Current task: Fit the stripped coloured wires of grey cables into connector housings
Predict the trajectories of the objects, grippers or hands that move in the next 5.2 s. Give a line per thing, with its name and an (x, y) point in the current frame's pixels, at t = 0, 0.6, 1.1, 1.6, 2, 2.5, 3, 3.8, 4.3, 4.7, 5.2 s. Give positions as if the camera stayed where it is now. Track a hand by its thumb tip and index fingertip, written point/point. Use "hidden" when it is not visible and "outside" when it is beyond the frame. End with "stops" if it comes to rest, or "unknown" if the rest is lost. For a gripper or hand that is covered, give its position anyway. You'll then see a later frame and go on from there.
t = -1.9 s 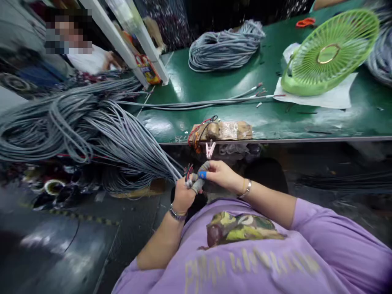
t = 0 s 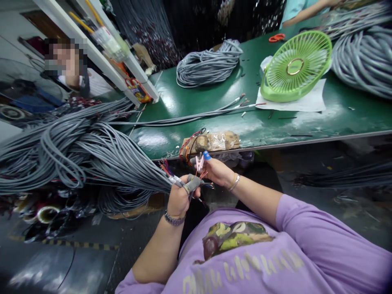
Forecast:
bunch of grey cables with coloured wire ends: (176, 181) (180, 180) (179, 179) (172, 189) (176, 191) (177, 190) (168, 191) (174, 180) (176, 181) (175, 185) (176, 186)
left hand: (199, 179)/(198, 188) (201, 179)/(198, 191) (201, 179)/(197, 190) (194, 183)/(197, 188) (194, 179)/(198, 186) (196, 179)/(198, 185) (190, 181)/(194, 185) (197, 175)/(197, 184) (197, 176)/(199, 184) (197, 178)/(200, 185) (198, 180)/(201, 185)

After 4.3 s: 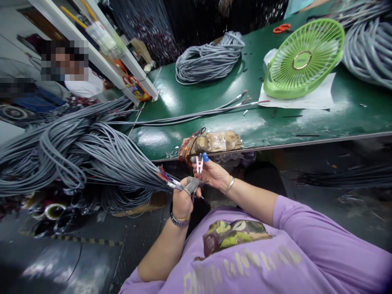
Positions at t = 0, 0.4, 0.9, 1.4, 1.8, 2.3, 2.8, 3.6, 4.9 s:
bunch of grey cables with coloured wire ends: (175, 184) (174, 188) (174, 190) (171, 196) (174, 191) (177, 192) (175, 199) (185, 195) (181, 200)
left hand: (197, 179)/(199, 186) (196, 181)/(199, 188) (197, 183)/(200, 188) (193, 185)/(197, 191) (195, 180)/(199, 188) (197, 182)/(200, 190) (194, 187)/(198, 194) (203, 194)/(205, 203) (197, 193)/(201, 199)
right hand: (201, 151)/(194, 161) (204, 151)/(194, 162) (205, 152)/(195, 164) (201, 156)/(195, 165) (201, 155)/(195, 164) (200, 155)/(195, 163) (204, 165)/(197, 171) (200, 186)/(200, 186) (191, 191)/(196, 188)

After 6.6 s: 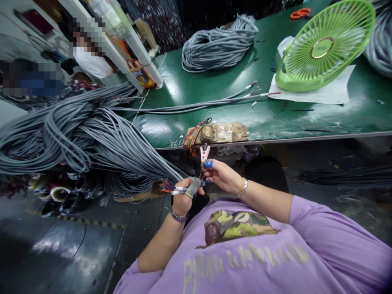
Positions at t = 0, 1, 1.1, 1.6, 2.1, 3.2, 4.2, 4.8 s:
bunch of grey cables with coloured wire ends: (178, 189) (179, 187) (180, 188) (178, 187) (175, 183) (179, 174) (176, 180) (185, 169)
left hand: (198, 181)/(202, 191) (196, 178)/(200, 187) (196, 178)/(200, 186) (194, 178)/(199, 183) (196, 176)/(199, 185) (201, 168)/(203, 178) (198, 174)/(202, 182) (206, 169)/(206, 178)
right hand: (205, 165)/(206, 166) (203, 170)/(203, 167) (202, 173)/(202, 170) (201, 175)/(205, 175) (210, 157)/(209, 164) (207, 141)/(199, 154) (210, 141)/(200, 155) (207, 139)/(200, 151)

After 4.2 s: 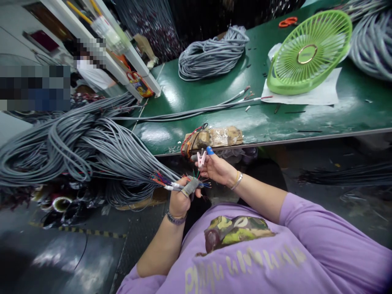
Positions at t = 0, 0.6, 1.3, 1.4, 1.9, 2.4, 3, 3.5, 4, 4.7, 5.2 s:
bunch of grey cables with coloured wire ends: (174, 185) (182, 175) (176, 185) (176, 182) (180, 179) (176, 189) (183, 183) (177, 191) (184, 188) (187, 186) (185, 189)
left hand: (195, 179)/(199, 187) (203, 174)/(203, 183) (197, 177)/(200, 188) (198, 174)/(201, 185) (200, 174)/(202, 182) (195, 177)/(199, 185) (199, 174)/(203, 179) (194, 179)/(199, 186) (198, 177)/(202, 183) (200, 176)/(204, 185) (195, 179)/(198, 183)
right hand: (206, 146)/(197, 160) (203, 144)/(197, 156) (204, 150)/(197, 159) (204, 148)/(197, 160) (205, 145)/(196, 158) (201, 151)/(195, 159) (203, 146)/(197, 156) (207, 147)/(197, 158) (205, 151)/(205, 161) (205, 146)/(198, 157) (204, 148)/(196, 159)

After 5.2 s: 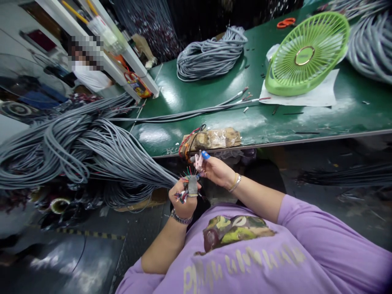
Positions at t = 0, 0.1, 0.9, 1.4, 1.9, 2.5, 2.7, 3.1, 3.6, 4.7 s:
bunch of grey cables with coloured wire ends: (183, 192) (183, 191) (184, 186) (184, 184) (180, 180) (178, 194) (176, 194) (183, 195) (180, 191) (172, 192)
left hand: (192, 182)/(196, 185) (194, 182)/(197, 184) (195, 176)/(199, 184) (195, 176)/(199, 183) (196, 172)/(198, 183) (193, 181)/(197, 187) (191, 181)/(195, 187) (196, 183)/(199, 190) (200, 183)/(204, 190) (188, 181)/(192, 185)
right hand: (201, 150)/(194, 160) (201, 151)/(193, 160) (200, 149)/(195, 157) (201, 148)/(194, 157) (202, 148)/(196, 158) (202, 150)/(195, 158) (201, 150)/(195, 159) (199, 177)/(200, 177) (197, 178)/(199, 179) (193, 175)/(197, 177)

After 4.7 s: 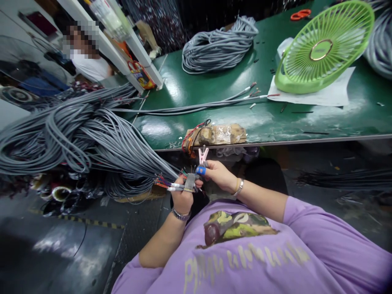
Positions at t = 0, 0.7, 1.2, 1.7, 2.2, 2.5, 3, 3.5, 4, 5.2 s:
bunch of grey cables with coloured wire ends: (175, 186) (184, 181) (182, 186) (186, 183) (185, 184) (185, 183) (186, 184) (184, 189) (187, 187) (185, 183)
left hand: (192, 176)/(195, 180) (200, 172)/(204, 175) (199, 174)/(202, 178) (200, 172)/(204, 177) (198, 173)/(201, 178) (200, 172)/(203, 178) (199, 173)/(202, 178) (198, 177)/(199, 180) (205, 180)/(207, 187) (201, 172)/(206, 175)
right hand: (197, 170)/(201, 172) (206, 144)/(197, 154) (210, 143)/(197, 155) (209, 148)/(203, 159) (207, 144)/(198, 156) (206, 144)/(198, 154) (207, 143)/(199, 154) (209, 162)/(203, 168) (200, 175)/(202, 176) (206, 142)/(200, 155)

